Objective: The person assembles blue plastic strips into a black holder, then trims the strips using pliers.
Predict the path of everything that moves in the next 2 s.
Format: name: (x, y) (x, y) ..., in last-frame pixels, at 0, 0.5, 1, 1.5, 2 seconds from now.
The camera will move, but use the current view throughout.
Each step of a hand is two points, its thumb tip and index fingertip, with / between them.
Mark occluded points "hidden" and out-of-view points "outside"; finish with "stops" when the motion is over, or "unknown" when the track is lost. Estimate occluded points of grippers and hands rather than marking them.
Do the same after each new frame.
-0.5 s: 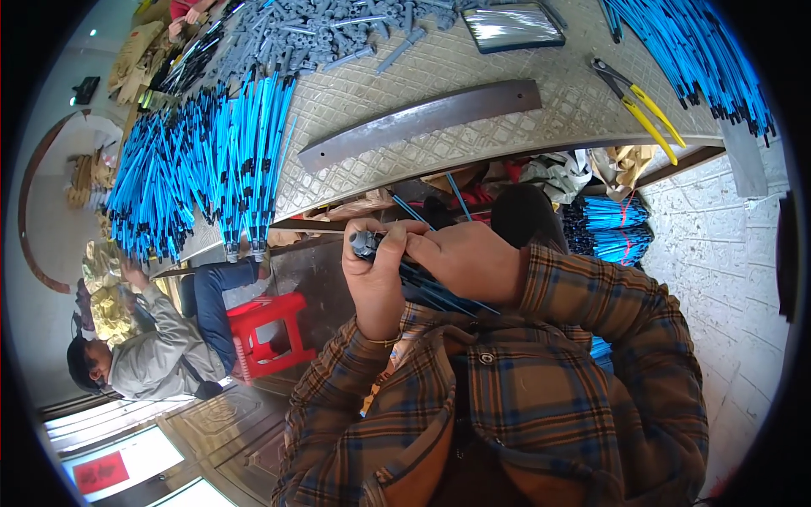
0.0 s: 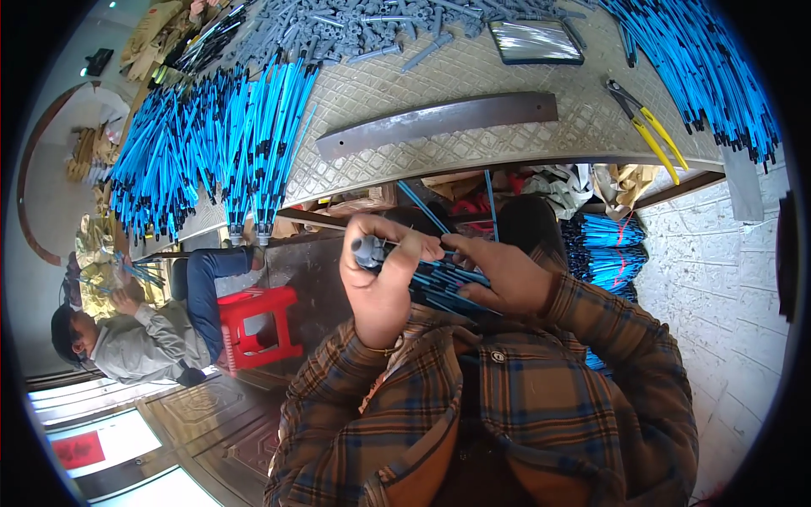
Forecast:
bundle of blue strips with black holder: (403, 264) (444, 266) (453, 270) (459, 266) (479, 273)
yellow-handled pliers: (640, 119) (640, 119) (640, 119) (635, 111) (552, 232)
left hand: (411, 237)/(397, 236) (461, 256)/(449, 251) (475, 270)/(459, 261) (480, 269)/(467, 259) (499, 284)/(489, 272)
right hand: (463, 295)/(451, 240) (471, 269)/(470, 250) (474, 268)/(477, 258) (626, 132)/(637, 120) (586, 233)/(580, 225)

